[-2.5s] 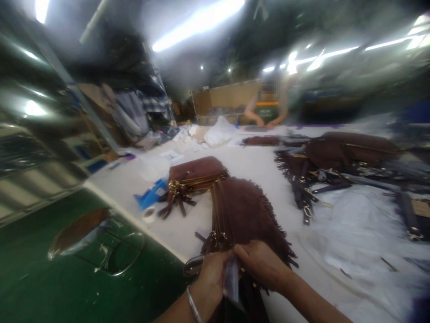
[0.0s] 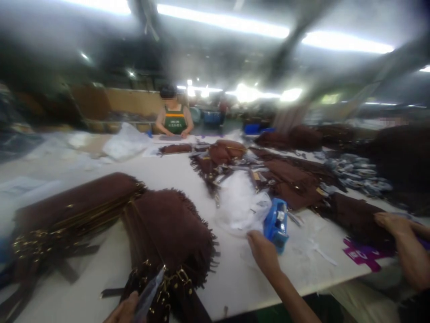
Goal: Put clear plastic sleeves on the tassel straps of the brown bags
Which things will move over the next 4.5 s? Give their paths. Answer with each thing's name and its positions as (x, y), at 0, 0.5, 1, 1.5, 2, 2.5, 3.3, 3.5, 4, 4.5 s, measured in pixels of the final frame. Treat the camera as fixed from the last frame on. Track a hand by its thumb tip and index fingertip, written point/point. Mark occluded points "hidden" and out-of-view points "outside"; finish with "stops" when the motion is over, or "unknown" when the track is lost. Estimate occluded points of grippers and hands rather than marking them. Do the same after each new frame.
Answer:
clear plastic sleeve: hidden hidden (240, 231) (222, 283) outside outside outside outside outside outside
right hand: (249, 236)/(249, 237) (243, 228)/(238, 227) (242, 230)/(241, 239) (233, 278)/(230, 283) (201, 311)/outside outside (191, 305)/(196, 312) (184, 296)/(188, 302) stops

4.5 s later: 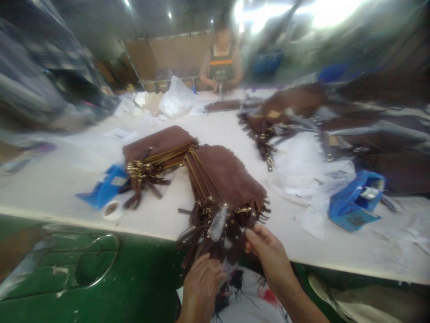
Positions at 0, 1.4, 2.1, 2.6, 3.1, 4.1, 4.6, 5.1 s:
clear plastic sleeve: (227, 272) (233, 264) (224, 258) (238, 258) (249, 253) (252, 246) (257, 240) (248, 241)
left hand: (223, 274)/(225, 272) (235, 257)/(234, 258) (226, 247)/(224, 249) (236, 233)/(236, 232) (233, 228)/(241, 227) (236, 232)/(243, 228) (242, 221)/(247, 218) (245, 218)/(246, 222)
right hand: (247, 231)/(248, 235) (236, 245)/(242, 252) (232, 225)/(233, 230) (244, 233)/(241, 232) (247, 225)/(245, 228) (245, 213)/(244, 220) (241, 202)/(240, 206) (251, 228)/(250, 228)

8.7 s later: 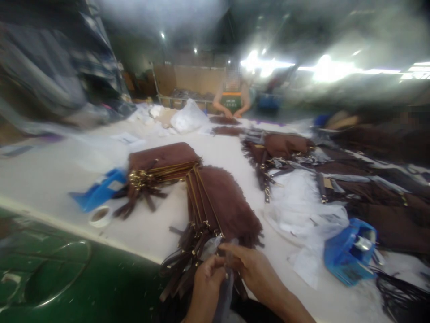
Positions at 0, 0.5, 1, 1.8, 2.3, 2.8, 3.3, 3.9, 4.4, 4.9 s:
clear plastic sleeve: (226, 285) (231, 285) (229, 282) (225, 281) (228, 276) (226, 274) (224, 277) (221, 277) (217, 270) (217, 270)
left hand: (229, 269)/(232, 264) (228, 260)/(231, 262) unknown
right hand: (236, 261)/(220, 249) (235, 263)/(231, 249) (230, 260)/(235, 262) (229, 264)/(227, 271) (231, 268)/(226, 263) (229, 267)/(226, 264) (227, 267)/(225, 261) (224, 266)/(222, 266) (253, 210)/(254, 204) (237, 211)/(236, 209)

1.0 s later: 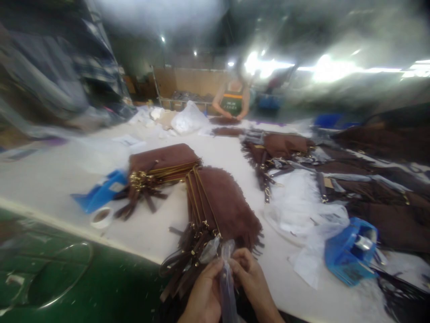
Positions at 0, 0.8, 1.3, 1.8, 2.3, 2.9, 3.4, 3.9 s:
clear plastic sleeve: (228, 282) (225, 280) (227, 276) (225, 274) (223, 276) (220, 277) (217, 270) (217, 270)
right hand: (229, 259)/(234, 262) (227, 263)/(226, 270) (230, 267)/(225, 262) (228, 266)/(225, 264) (226, 267)/(224, 261) (223, 265)/(222, 265) (252, 210)/(253, 204) (236, 211)/(236, 209)

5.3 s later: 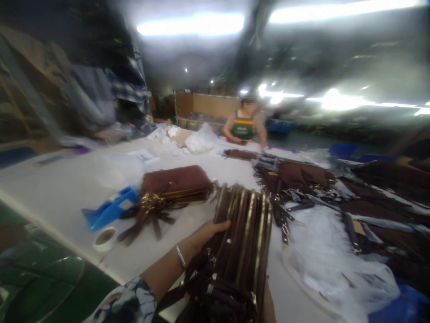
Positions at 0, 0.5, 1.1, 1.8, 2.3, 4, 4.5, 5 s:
stack of brown fringed bags: (239, 242) (238, 231) (234, 251) (225, 256) stops
left hand: (231, 222)/(235, 224) (237, 253)/(241, 218) (223, 274)/(240, 242) outside outside (201, 296)/(203, 306) unknown
right hand: (250, 260)/(241, 251) (212, 258)/(208, 252) (201, 287)/(200, 284) outside/(223, 322) (204, 304)/(201, 286) (229, 313)/(220, 290) outside outside

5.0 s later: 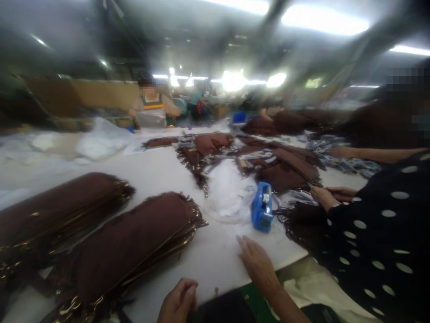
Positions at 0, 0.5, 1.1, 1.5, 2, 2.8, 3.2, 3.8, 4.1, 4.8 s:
clear plastic sleeve: (238, 239) (237, 241) (243, 236) (239, 237) (228, 249) (201, 284) (184, 301) outside outside outside
right hand: (245, 253)/(238, 241) (244, 236)/(242, 232) (249, 229)/(247, 228) (249, 229)/(250, 237) (235, 241)/(237, 254) (208, 278)/(211, 293) (190, 292)/(191, 283) outside (101, 318)/(111, 309) outside

